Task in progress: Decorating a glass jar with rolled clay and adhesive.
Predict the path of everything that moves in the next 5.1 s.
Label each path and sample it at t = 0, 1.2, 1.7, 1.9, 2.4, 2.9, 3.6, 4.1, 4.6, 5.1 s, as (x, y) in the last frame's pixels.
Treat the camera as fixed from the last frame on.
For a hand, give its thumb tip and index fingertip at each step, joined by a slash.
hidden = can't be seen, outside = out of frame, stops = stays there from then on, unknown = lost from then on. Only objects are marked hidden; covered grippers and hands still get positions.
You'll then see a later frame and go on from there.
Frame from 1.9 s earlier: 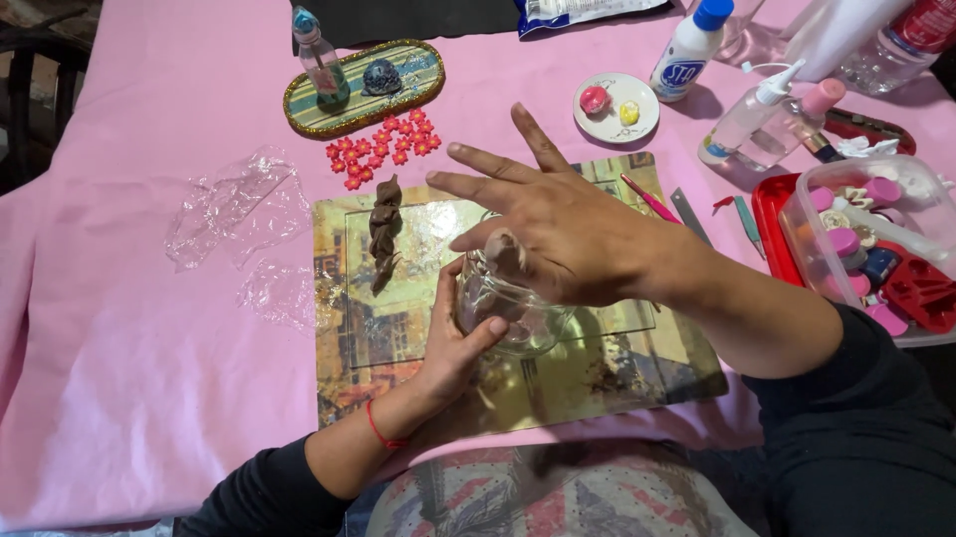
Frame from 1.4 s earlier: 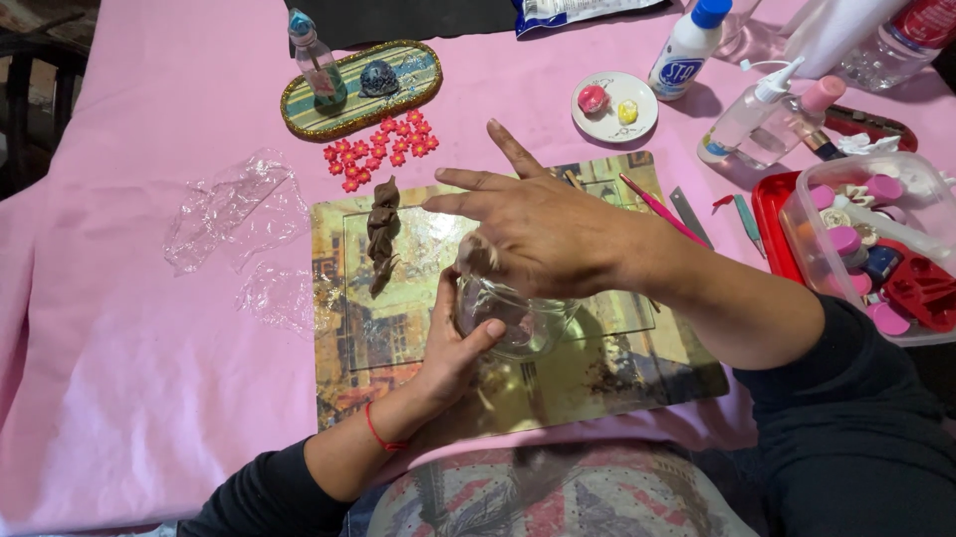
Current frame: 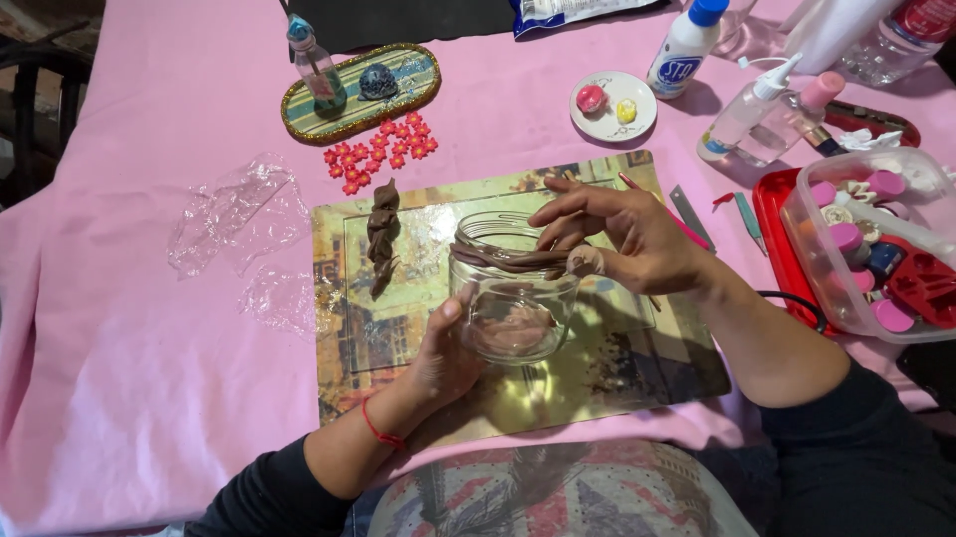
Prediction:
clear glass jar with clay trim: (512, 289) (507, 303) (500, 302) (497, 301) (509, 201) (505, 121) (503, 120) (500, 121) (496, 123) (494, 113)
left hand: (456, 305)/(495, 271) (436, 288)/(508, 288) (425, 280)/(533, 290) (424, 291)/(527, 282) (478, 253)/(488, 178) (492, 180)/(478, 112) (492, 187)/(470, 106) (419, 178)/(402, 150) (466, 157)/(451, 119) (456, 164)/(453, 126)
right hand: (576, 263)/(540, 223) (619, 283)/(544, 213) (586, 290)/(548, 264) (604, 271)/(545, 238) (616, 189)/(518, 171) (588, 103)/(537, 87) (587, 98)/(512, 117) (608, 116)/(577, 123) (594, 80)/(534, 101) (595, 59)/(514, 88)

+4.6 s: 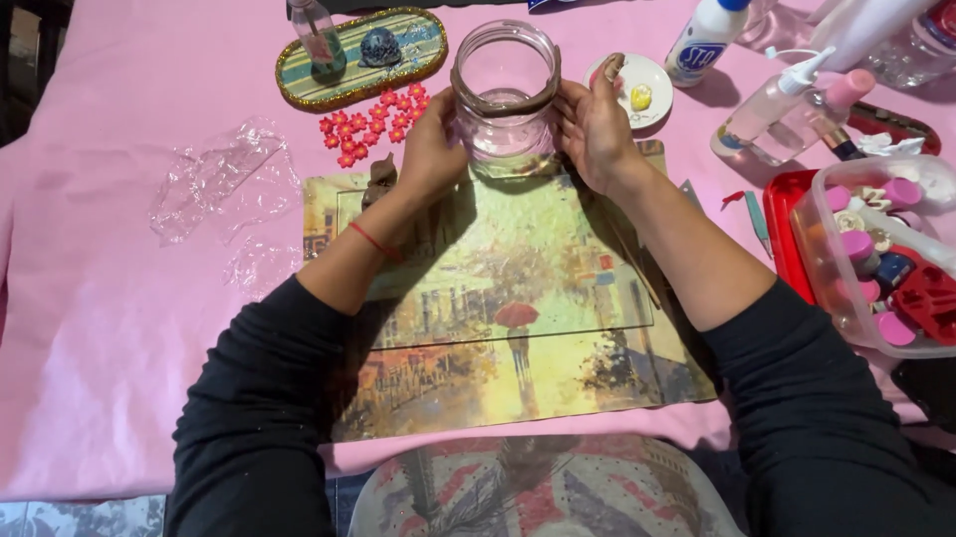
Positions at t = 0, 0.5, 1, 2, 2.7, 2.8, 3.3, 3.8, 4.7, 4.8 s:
lump of brown clay: (381, 179) (381, 179) (381, 179) (437, 212) (454, 230) (457, 233) (410, 249) stops
brown clay piece / thin rope: hidden hidden hidden hidden (629, 185) (544, 227) (516, 289) (520, 295) (549, 196) (530, 205)
left hand: (470, 135)/(456, 92) (459, 141)/(458, 100) (460, 153)/(436, 101) (447, 210)/(441, 198) (475, 260)/(459, 264) (468, 232)/(447, 225) (530, 301)/(504, 269) (526, 316)/(492, 327) (454, 218)/(466, 245) (445, 209)/(473, 235)
right hand: (616, 62)/(547, 79) (618, 38)/(527, 63) (619, 57)/(549, 63) (514, 244)/(500, 207) (666, 145)/(618, 195) (572, 189)/(545, 224) (533, 235)/(515, 320) (509, 255)/(535, 320) (564, 179)/(544, 211) (550, 189)/(529, 211)

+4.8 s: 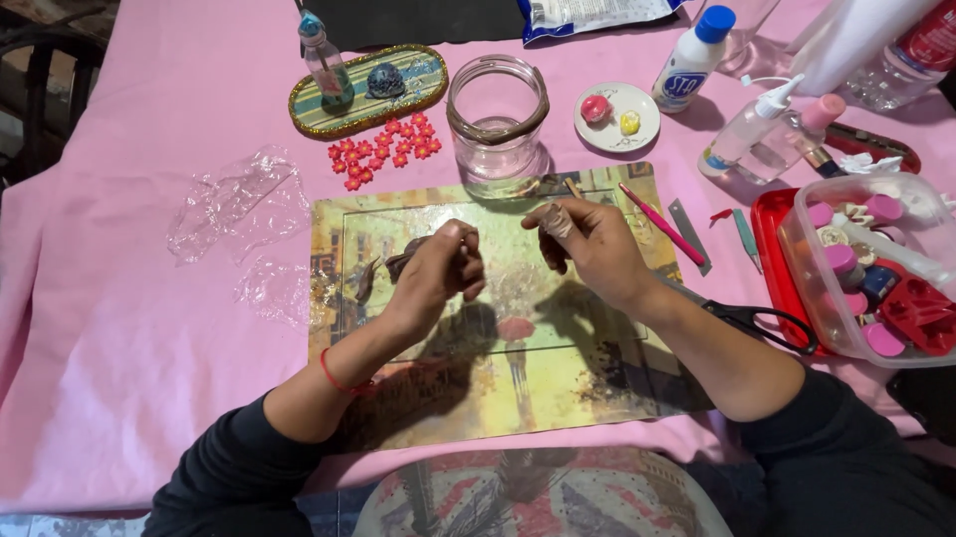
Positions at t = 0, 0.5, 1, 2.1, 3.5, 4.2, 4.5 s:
brown clay piece / thin rope: (532, 222) (528, 236) (509, 309) (529, 226) hidden (578, 273) (565, 269)
left hand: (452, 226)/(478, 252) (463, 241)/(464, 286) (519, 320)/(494, 313) (468, 188)/(513, 174) (452, 276)/(485, 121) (522, 348)/(562, 187) (547, 334)/(570, 195)
right hand: (550, 207)/(531, 228) (542, 229)/(534, 239) (503, 295)/(515, 333) (528, 234)/(512, 191) (637, 318)/(563, 144) (683, 233)/(609, 70) (688, 250)/(603, 102)

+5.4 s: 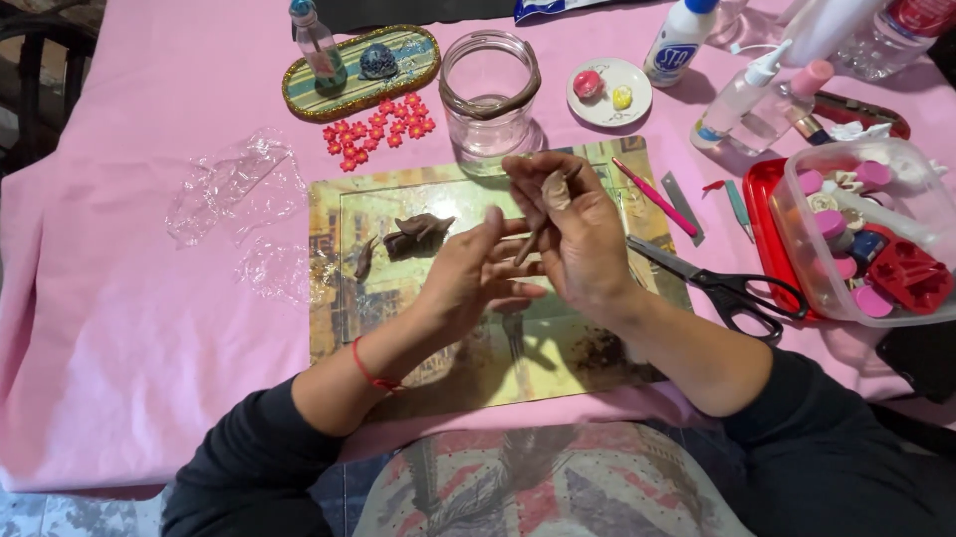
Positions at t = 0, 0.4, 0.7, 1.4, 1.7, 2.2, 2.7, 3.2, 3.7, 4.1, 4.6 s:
brown clay piece / thin rope: (530, 243) (512, 262) hidden hidden hidden hidden hidden hidden (540, 279) (538, 268) (536, 255)
left hand: (488, 208)/(533, 226) (502, 266)/(501, 244) (491, 258)/(498, 214) (521, 305)/(497, 242) (525, 251)/(506, 188) (534, 288)/(534, 235) (532, 341)/(526, 263) (535, 326)/(526, 256) (523, 344)/(506, 274) (531, 285)/(519, 229) (529, 288)/(507, 214)
right hand: (551, 175)/(536, 163) (526, 261)/(524, 242) (507, 253)/(500, 213) (511, 306)/(505, 241) (515, 253)/(513, 187) (520, 292)/(534, 228) (537, 328)/(534, 259) (536, 319)/(536, 251) (564, 327)/(567, 243) (517, 291)/(522, 227) (546, 262)/(552, 195)

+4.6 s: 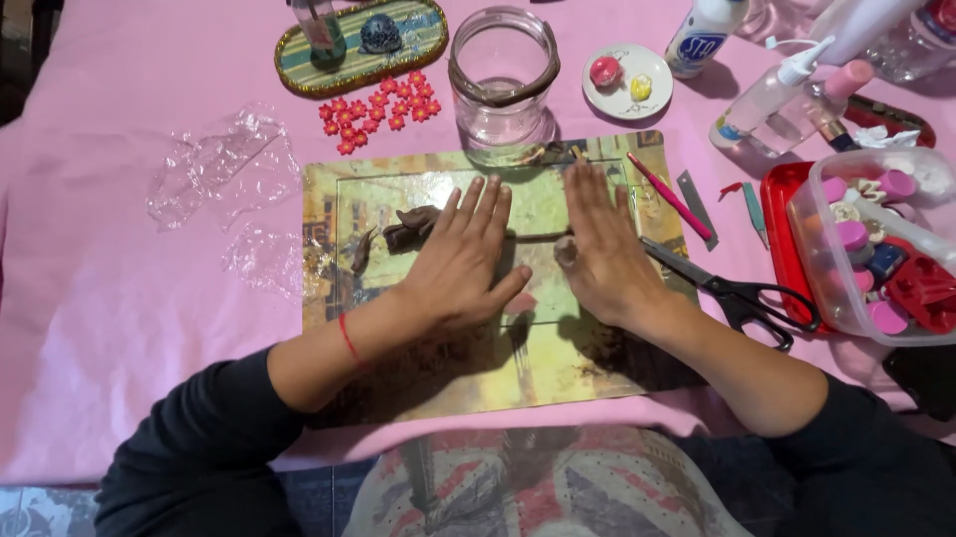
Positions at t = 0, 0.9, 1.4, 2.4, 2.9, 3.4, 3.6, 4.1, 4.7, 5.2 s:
brown clay piece / thin rope: (538, 237) (523, 259) (524, 252) (519, 253) (519, 227) (519, 223) (519, 201) (511, 223) (498, 216) (538, 236)
left hand: (529, 272)/(508, 191) (527, 349)/(508, 264) (520, 343)/(475, 250) (503, 347)/(466, 253) (527, 323)/(501, 233) (534, 295)/(503, 212) (535, 273)/(508, 186) (535, 330)/(499, 217) (516, 300)/(483, 197) (552, 336)/(529, 233)
right hand: (549, 246)/(559, 172) (533, 324)/(546, 250) (547, 313)/(567, 240) (555, 315)/(574, 242) (538, 299)/(551, 228) (532, 285)/(532, 222) (522, 246)/(527, 189) (517, 294)/(521, 218) (500, 270)/(507, 203) (542, 293)/(558, 222)

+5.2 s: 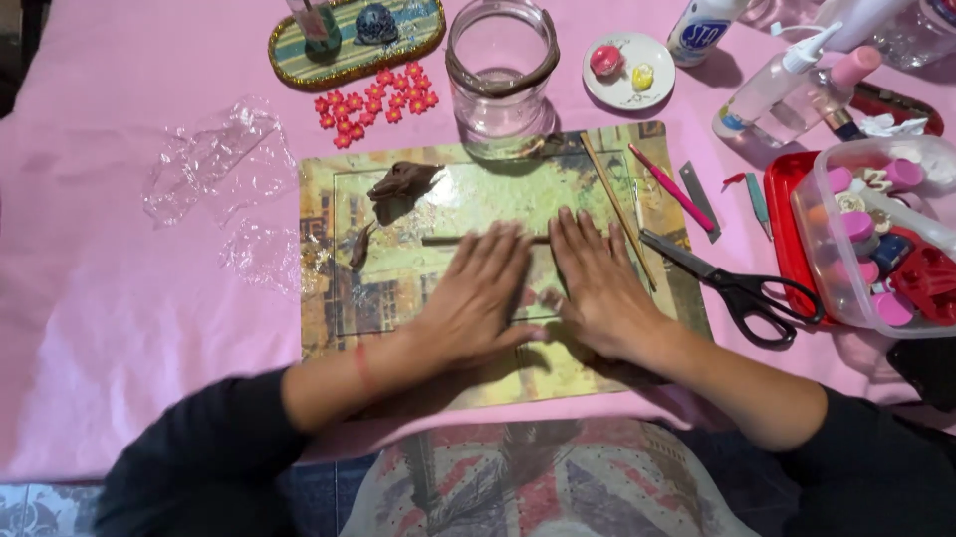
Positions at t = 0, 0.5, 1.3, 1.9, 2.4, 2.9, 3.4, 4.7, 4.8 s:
brown clay piece / thin rope: (535, 239) (539, 232) (499, 226) (500, 240) (488, 234) (478, 89) (486, 71) (480, 81) (481, 79)
left hand: (549, 338)/(525, 235) (562, 319)/(536, 219) (469, 292)/(431, 212) (452, 285)/(435, 220) (427, 218)/(424, 216) (437, 43)/(443, 35) (439, 32)/(439, 22) (428, 43)/(436, 10) (429, 41)/(436, 10)
right hand: (539, 296)/(554, 225) (544, 285)/(554, 214) (548, 278)/(561, 208) (552, 284)/(561, 214) (538, 236)/(539, 230) (548, 102)/(532, 86) (553, 91)/(541, 81) (542, 50)/(538, 28) (540, 48)/(536, 27)

